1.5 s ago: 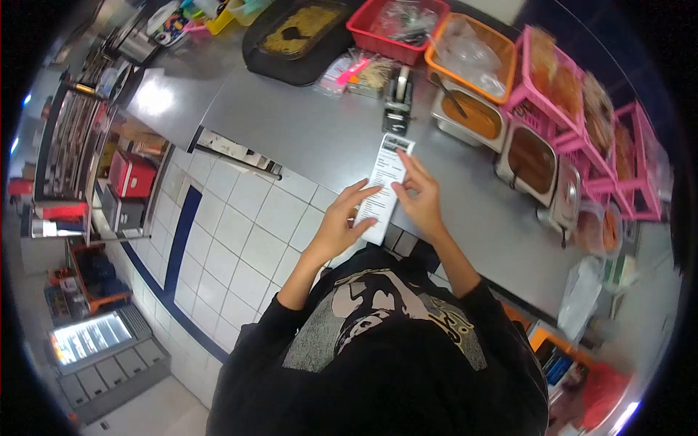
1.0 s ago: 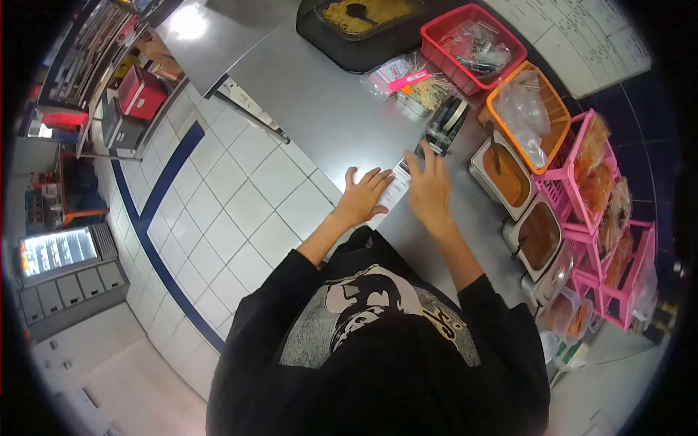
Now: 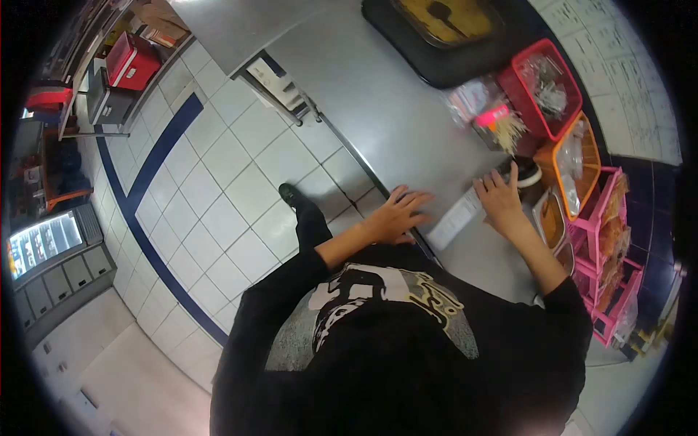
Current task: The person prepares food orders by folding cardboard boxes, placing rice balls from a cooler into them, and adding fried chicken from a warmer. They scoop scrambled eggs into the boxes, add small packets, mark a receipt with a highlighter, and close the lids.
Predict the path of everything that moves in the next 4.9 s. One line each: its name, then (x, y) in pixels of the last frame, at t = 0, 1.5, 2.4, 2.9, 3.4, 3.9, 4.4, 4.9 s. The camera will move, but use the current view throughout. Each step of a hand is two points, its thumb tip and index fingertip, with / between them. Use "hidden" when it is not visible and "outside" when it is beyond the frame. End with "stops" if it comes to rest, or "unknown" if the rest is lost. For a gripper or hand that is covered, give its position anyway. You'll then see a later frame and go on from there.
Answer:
left hand: (412, 242)/(430, 217) (98, 177)/(100, 179) unknown

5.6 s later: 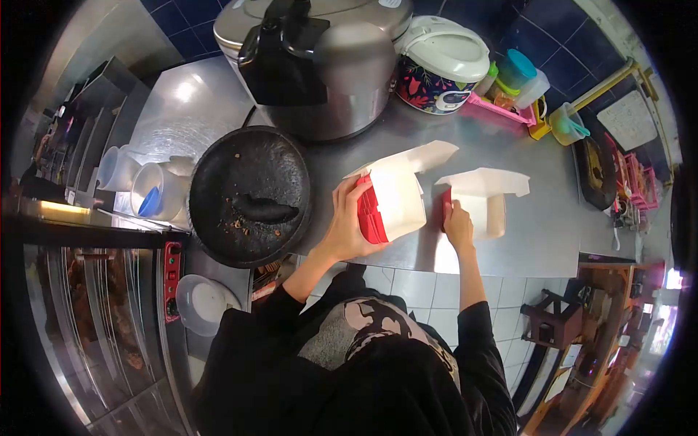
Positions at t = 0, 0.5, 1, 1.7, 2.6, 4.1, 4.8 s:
red and white cardboard box: (390, 198) (409, 189) (480, 257) (481, 227) (481, 227) hidden hidden
red and white cardboard box: hidden hidden (365, 177) (398, 213) (371, 187) hidden hidden
paper-wrapped rice ball: hidden hidden hidden hidden hidden (244, 338) (266, 364)
left hand: (387, 238)/(369, 182) (398, 233)/(379, 184) (375, 230)/(333, 184) (401, 254)/(390, 219) (329, 276)/(320, 258) (252, 340)/(235, 332) (263, 366)/(258, 358)
right hand: (448, 205)/(452, 209) (399, 211)/(395, 208) (461, 260)/(461, 262) (383, 237)/(380, 231) (377, 268)/(391, 255) (290, 402)/(281, 394) (267, 369)/(270, 353)

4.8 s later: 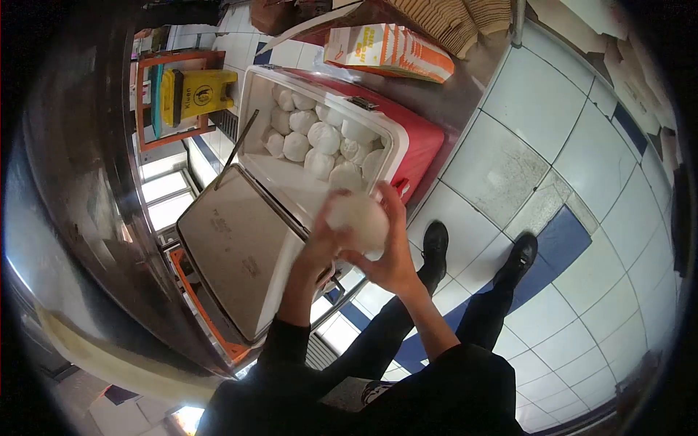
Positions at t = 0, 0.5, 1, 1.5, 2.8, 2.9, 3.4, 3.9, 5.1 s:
paper-wrapped rice ball: (358, 222) (420, 267) (383, 273) (421, 307) (299, 320) (299, 319) hidden hidden hidden
paper-wrapped rice ball: (346, 178) (350, 179) (378, 225) (394, 272) hidden hidden hidden hidden hidden
paper-wrapped rice ball: hidden hidden hidden hidden hidden (333, 126) (334, 130) (314, 239) hidden
paper-wrapped rice ball: hidden hidden hidden hidden hidden hidden (356, 143) (528, 213) hidden
left hand: (348, 224)/(347, 197) (357, 196)/(338, 166) (366, 209)/(374, 202) (349, 123)/(359, 125) (338, 120)/(320, 110) (352, 130)/(332, 106) (332, 123)/(325, 114) (269, 194)/(447, 88) unknown
right hand: (351, 238)/(387, 191) (420, 282)/(423, 246) (389, 304)/(374, 255) (444, 334)/(404, 296) (297, 337)/(279, 306) (297, 335)/(281, 307) (284, 335)/(275, 310) (315, 313)/(303, 276) unknown

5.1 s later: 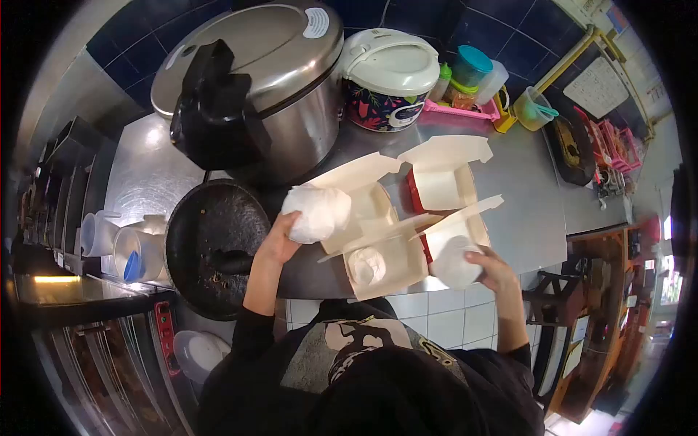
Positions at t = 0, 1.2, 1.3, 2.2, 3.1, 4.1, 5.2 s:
paper-wrapped rice ball: (456, 263) (441, 252) stops
paper-wrapped rice ball: (308, 214) (323, 207) (320, 222) hidden hidden hidden hidden
paper-wrapped rice ball: (333, 207) (453, 170) (449, 180) hidden hidden hidden hidden
left hand: (296, 212)/(308, 195) (333, 202)/(321, 190) (329, 217)/(316, 205) outside outside outside outside/(188, 435)
right hand: (466, 252)/(455, 244) (445, 186)/(437, 152) (443, 189)/(436, 165) (240, 389)/(230, 387) outside outside outside

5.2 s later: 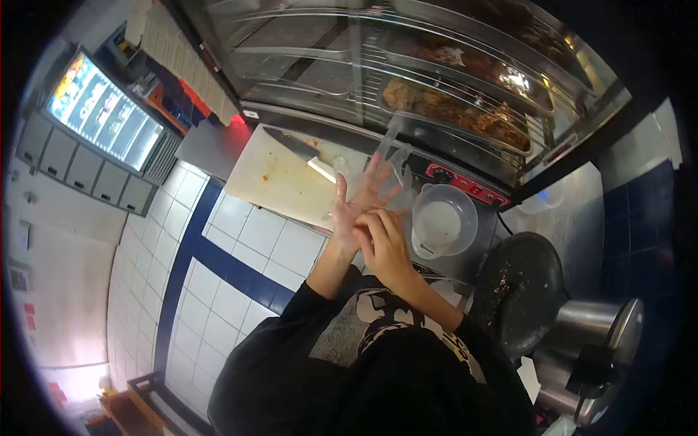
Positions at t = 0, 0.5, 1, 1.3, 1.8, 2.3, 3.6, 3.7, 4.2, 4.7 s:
sliding glass warmer door: (469, 82) (469, 82) (470, 77) (436, 69) (370, 37) stops
metal tray of golden fried chicken: (456, 114) (456, 114) (456, 114) (456, 114) (459, 117) (476, 143) stops
left hand: (335, 174)/(378, 157) (354, 164)/(387, 149) (327, 171)/(326, 147) (378, 193)/(384, 169) (484, 148)/(485, 130) (460, 128)/(457, 112) (446, 431)/(452, 429) (439, 431)/(448, 429) (536, 258)/(549, 261) (479, 117)/(494, 110)
right hand: (359, 228)/(362, 219) (384, 238)/(381, 233) (505, 136)/(522, 110) (464, 98)/(483, 71) (441, 165)/(462, 131) (483, 238)/(493, 226) (407, 402)/(414, 400) (406, 411)/(412, 410) (429, 386)/(431, 381) (439, 352)/(443, 347)

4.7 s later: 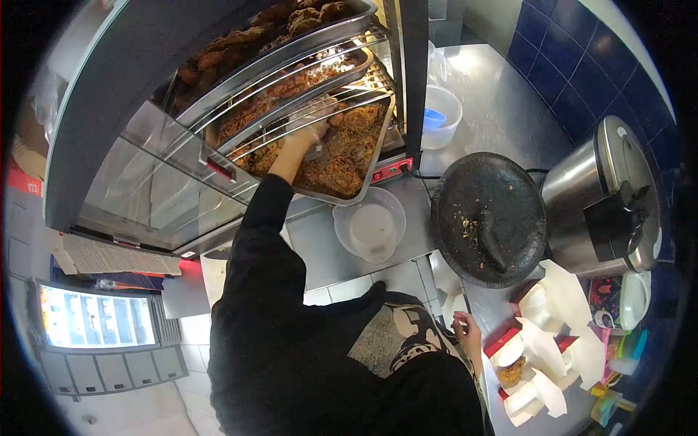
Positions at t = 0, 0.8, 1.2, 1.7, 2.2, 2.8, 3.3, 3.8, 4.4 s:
metal tray of red fried chicken: (289, 96) (289, 96) (289, 96) (289, 96) (289, 96) (289, 96) (289, 96) (286, 99) (309, 102)
golden fried chicken piece: hidden hidden hidden (289, 140) (330, 170) (557, 328) (544, 326) stops
left hand: (326, 120)/(333, 102) (311, 132)/(301, 131) (299, 127)/(292, 115) (304, 138)/(299, 114) (318, 177)/(342, 150) (548, 332)/(552, 317) (555, 291)/(556, 269) (296, 112)/(281, 111) (302, 110)/(281, 91)
right hand: (455, 321)/(456, 314) (458, 321)/(460, 314) (456, 329)/(459, 321) (457, 325)/(460, 315) (550, 339)/(565, 330) (512, 372)/(532, 363) (539, 352)/(557, 346) (478, 298)/(493, 279) (577, 338)/(591, 332)

